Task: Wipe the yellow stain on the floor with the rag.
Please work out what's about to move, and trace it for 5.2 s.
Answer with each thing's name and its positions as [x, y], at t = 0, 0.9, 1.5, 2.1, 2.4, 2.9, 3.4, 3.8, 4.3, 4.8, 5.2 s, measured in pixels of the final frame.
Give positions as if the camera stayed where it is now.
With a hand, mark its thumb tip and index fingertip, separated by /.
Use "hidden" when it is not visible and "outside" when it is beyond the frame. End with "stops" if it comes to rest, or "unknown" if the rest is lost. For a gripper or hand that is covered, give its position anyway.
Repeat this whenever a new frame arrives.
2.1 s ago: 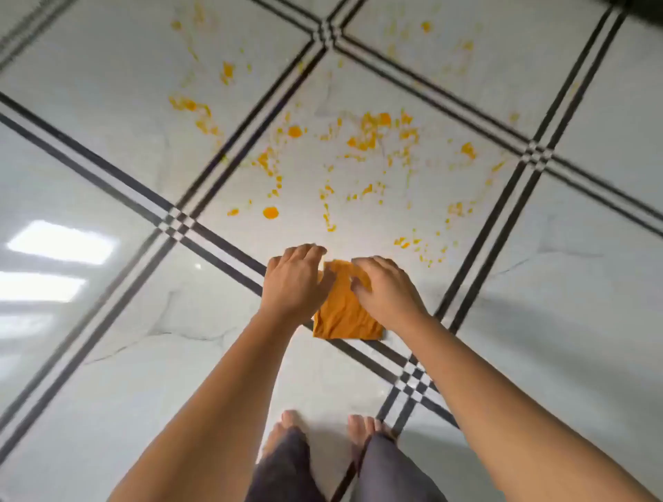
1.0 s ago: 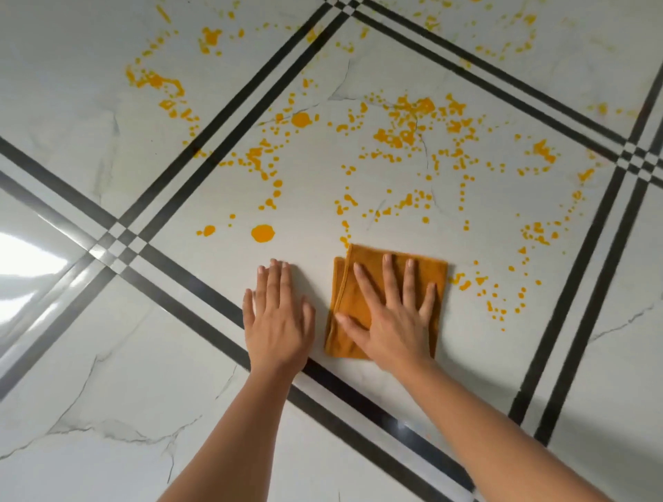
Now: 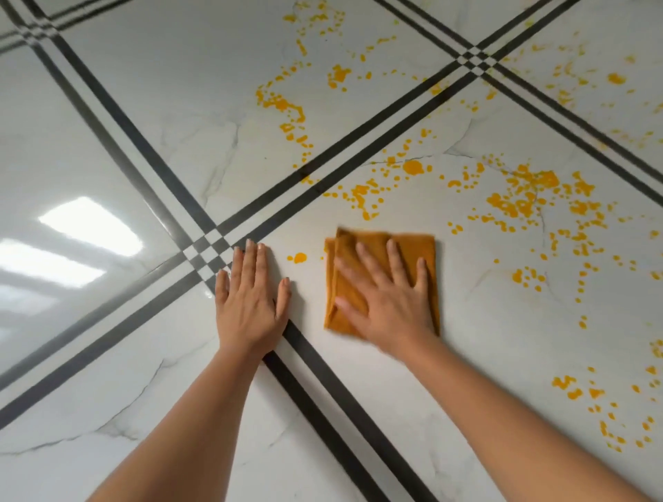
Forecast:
orange folded rag: [381, 283] [330, 220] [334, 239] [424, 265] [494, 288] [565, 302] [578, 384] [594, 426] [639, 374] outside outside
left hand: [284, 278]/[256, 239] [290, 277]/[246, 236] [302, 300]/[257, 245] [372, 316]/[333, 249] [446, 342]/[413, 276] [538, 354]/[515, 292] [645, 425]/[607, 371] [651, 460]/[638, 402] outside outside outside
right hand: [339, 297]/[341, 256] [280, 241]/[295, 196] [283, 261]/[296, 212] [376, 273]/[390, 235] [445, 292]/[460, 256] [611, 358]/[620, 331] outside outside outside outside outside

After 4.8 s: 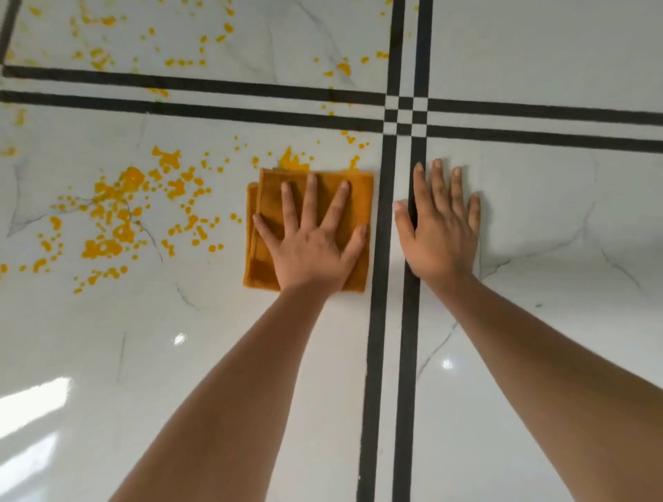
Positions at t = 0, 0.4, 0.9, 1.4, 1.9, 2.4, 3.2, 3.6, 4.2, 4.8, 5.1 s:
orange folded rag: [310, 231] [315, 186] [328, 210] [317, 190] [280, 193] [288, 167] [299, 172] [304, 170] [297, 169] [362, 71] [370, 18]
left hand: [362, 222]/[336, 176] [371, 174]/[344, 132] [383, 211]/[365, 164] [371, 182]/[346, 137] [334, 183]/[308, 136] [343, 165]/[326, 115] [348, 157]/[327, 120] [298, 162]/[282, 128] [248, 181]/[235, 146] [284, 91]/[263, 58] [296, 52]/[266, 33]
right hand: [399, 202]/[422, 166] [398, 201]/[421, 167] [399, 202]/[422, 168] [399, 200]/[420, 166] [361, 199]/[372, 164] [353, 192]/[369, 163] [393, 148]/[393, 136] [307, 170]/[308, 136] [260, 190]/[273, 127] [311, 86]/[336, 44] [340, 47]/[330, 5]

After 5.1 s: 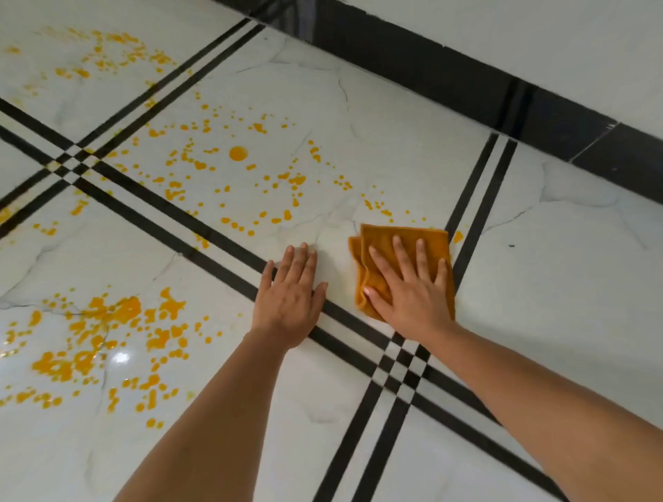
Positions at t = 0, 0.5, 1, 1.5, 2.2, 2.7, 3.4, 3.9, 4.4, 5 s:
orange folded rag: [403, 273] [453, 274] [404, 229] [381, 220] [350, 184] [341, 176] [294, 153] [281, 153] [235, 193] [170, 241]
left hand: [326, 278]/[312, 242] [384, 254]/[358, 222] [348, 237]/[324, 208] [321, 233]/[300, 203] [304, 232]/[273, 203] [369, 154]/[333, 139] [322, 141]/[297, 120] [309, 139]/[290, 117] [267, 181]/[245, 155] [202, 221]/[169, 199]
right hand: [367, 286]/[376, 242] [428, 300]/[415, 259] [362, 243]/[373, 197] [348, 231]/[361, 196] [320, 201]/[315, 168] [383, 162]/[376, 146] [359, 159]/[354, 149] [359, 156]/[356, 146] [310, 192]/[311, 173] [258, 230]/[258, 205]

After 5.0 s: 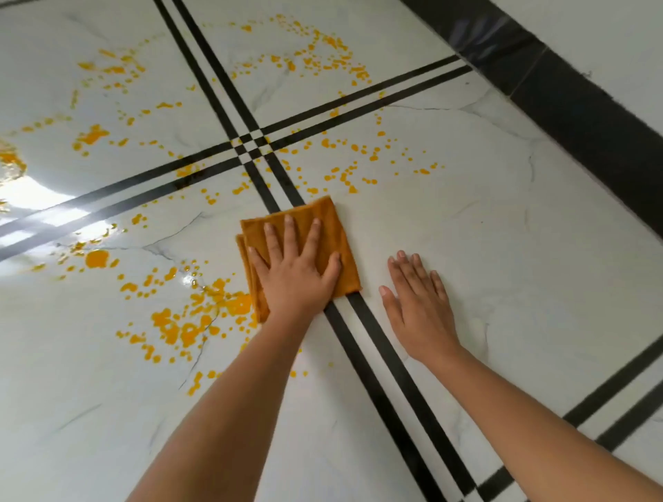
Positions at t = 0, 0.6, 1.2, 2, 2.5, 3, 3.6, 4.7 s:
orange folded rag: [298, 258] [299, 284] [285, 298] [208, 315] [187, 282] [165, 339] [237, 376] [281, 290]
left hand: [335, 253]/[315, 217] [264, 280]/[251, 250] [186, 314]/[171, 282] [111, 368]/[86, 329] [70, 411]/[36, 372] [71, 419]/[46, 378] [117, 428]/[95, 391] [145, 348]/[111, 314]
right hand: [384, 290]/[390, 257] [327, 274]/[328, 275] [257, 274]/[277, 266] [160, 343]/[148, 300] [135, 301]/[132, 262] [128, 380]/[106, 343] [203, 416]/[184, 370] [229, 285]/[227, 251]

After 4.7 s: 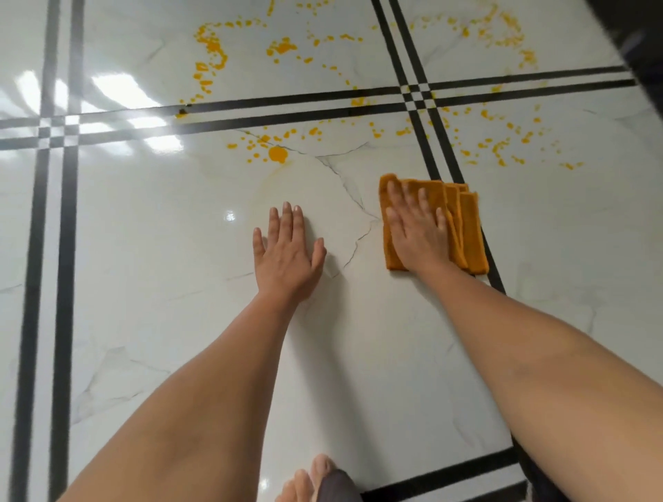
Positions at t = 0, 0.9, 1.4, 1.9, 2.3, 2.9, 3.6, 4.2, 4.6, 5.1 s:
orange folded rag: [433, 227] [464, 160] [541, 145] [585, 151] [586, 153] [576, 152] [546, 167] [459, 155] [436, 138] [438, 134]
left hand: [317, 236]/[292, 201] [402, 168]/[386, 135] [478, 155]/[459, 124] [507, 152]/[489, 123] [505, 156]/[489, 125] [509, 150]/[490, 118] [586, 161]/[564, 133] [481, 162]/[461, 126] [465, 145]/[438, 111] [467, 141]/[443, 110]
right hand: [390, 209]/[393, 180] [431, 167]/[427, 135] [503, 147]/[502, 123] [549, 145]/[556, 123] [545, 142]/[558, 120] [540, 142]/[549, 119] [599, 195]/[606, 181] [521, 164]/[512, 145] [500, 157]/[500, 139] [498, 161]/[499, 140]

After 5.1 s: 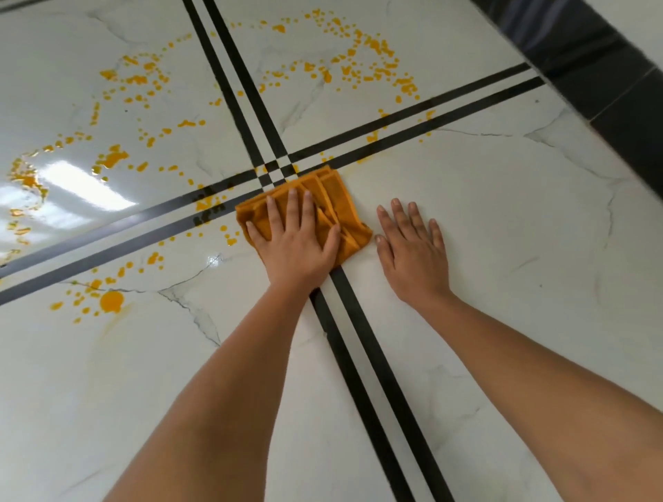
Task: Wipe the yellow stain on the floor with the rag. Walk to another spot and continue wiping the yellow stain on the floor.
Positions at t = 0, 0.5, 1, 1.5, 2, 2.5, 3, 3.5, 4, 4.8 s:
orange folded rag: [304, 220] [306, 239] [259, 244] [252, 240] hidden hidden hidden hidden hidden [32, 156]
left hand: [337, 224]/[305, 188] [342, 249]/[310, 203] [286, 262]/[274, 210] [230, 251]/[220, 224] unknown
right hand: [381, 237]/[383, 205] [379, 237]/[382, 204] [316, 235]/[319, 201] [262, 233]/[286, 230] unknown

